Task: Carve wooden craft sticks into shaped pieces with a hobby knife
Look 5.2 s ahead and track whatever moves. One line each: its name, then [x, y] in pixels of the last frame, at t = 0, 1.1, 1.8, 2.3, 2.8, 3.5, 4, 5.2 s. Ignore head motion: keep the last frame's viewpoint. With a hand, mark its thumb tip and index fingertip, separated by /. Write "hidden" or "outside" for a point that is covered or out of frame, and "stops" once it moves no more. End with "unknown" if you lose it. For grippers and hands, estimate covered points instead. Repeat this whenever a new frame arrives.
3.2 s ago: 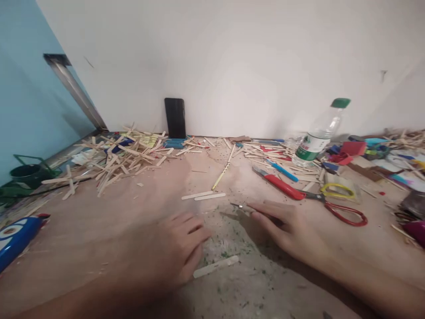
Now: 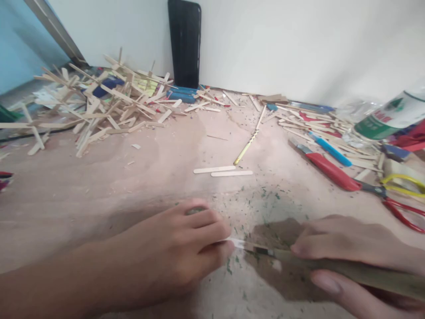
hobby knife: [325, 268] [288, 249] [284, 245] [285, 248] [279, 247] [281, 250] [281, 247] [280, 240]
left hand: [228, 253]/[232, 252] [220, 261]/[216, 264] [218, 264]/[203, 274] [220, 251]/[206, 261] [221, 254]/[210, 261] [221, 256]/[224, 255] [222, 253]/[218, 256] [218, 251]/[217, 254]
right hand: [303, 261]/[285, 257] [305, 257]/[286, 245] [298, 250]/[280, 243] [299, 247]/[282, 249] [298, 256]/[276, 253] [302, 254]/[264, 257] [285, 244]/[260, 244] [281, 238]/[262, 238]

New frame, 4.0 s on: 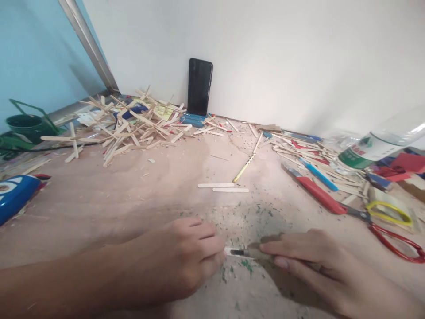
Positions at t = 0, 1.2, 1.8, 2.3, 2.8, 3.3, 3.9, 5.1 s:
hobby knife: [269, 256] [269, 250] [267, 251] [265, 251] [267, 252] [263, 252] [263, 257] [259, 257]
left hand: [217, 262]/[214, 264] [214, 260]/[213, 263] [213, 261]/[209, 268] [215, 260]/[210, 265] [218, 257]/[215, 262] [215, 269]/[202, 276] [211, 272]/[193, 278] [208, 268]/[197, 279]
right hand: [271, 252]/[252, 254] [269, 248]/[254, 248] [264, 247]/[245, 245] [267, 249]/[247, 247] [266, 250]/[247, 252] [263, 247]/[245, 249] [265, 250]/[248, 262] [265, 256]/[244, 255]

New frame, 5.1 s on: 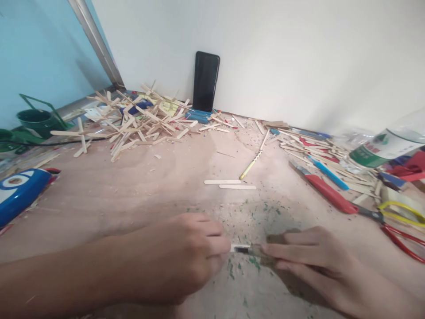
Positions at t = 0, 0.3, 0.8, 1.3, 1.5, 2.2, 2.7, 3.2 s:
hobby knife: [269, 255] [271, 253] [269, 250] [267, 250] [264, 250] [277, 249] [282, 254] hidden
slotted wooden craft stick: [234, 248] [234, 248] [237, 242] [236, 240] [235, 240] [240, 253] [242, 262] [235, 264]
left hand: [215, 264]/[204, 274] [214, 259]/[207, 272] [216, 260]/[203, 274] [210, 259]/[199, 275] [217, 259]/[204, 276] [233, 290]/[230, 290] [227, 252]/[225, 251] [218, 246]/[209, 265]
right hand: [275, 254]/[252, 253] [271, 252]/[250, 251] [278, 252]/[252, 248] [268, 252]/[246, 245] [263, 251]/[242, 243] [277, 248]/[253, 242] [284, 254]/[259, 250] unknown

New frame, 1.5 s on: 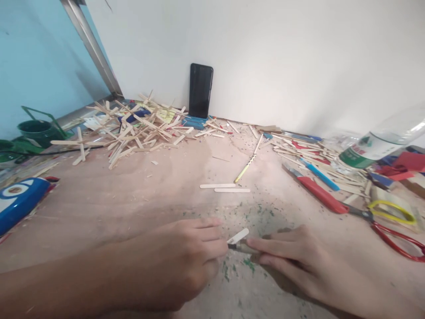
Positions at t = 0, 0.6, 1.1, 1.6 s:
hobby knife: [258, 251] [269, 249] [273, 253] hidden
slotted wooden craft stick: [230, 242] [234, 255] [236, 263] [230, 266]
left hand: [213, 262]/[200, 279] [226, 291]/[225, 291] [220, 253]/[220, 253] [213, 248]/[204, 268]
right hand: [257, 252]/[236, 245] [269, 248]/[247, 244] [276, 253]/[252, 251] unknown

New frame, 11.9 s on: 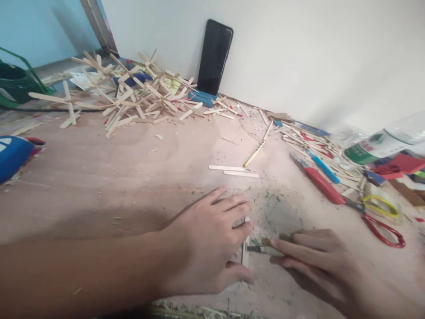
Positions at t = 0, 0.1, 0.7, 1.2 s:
hobby knife: [274, 252] [274, 252] [279, 259] [266, 250]
right hand: [299, 258]/[270, 250] [293, 257]/[268, 250] [292, 266]/[272, 262] [277, 259]/[252, 254]

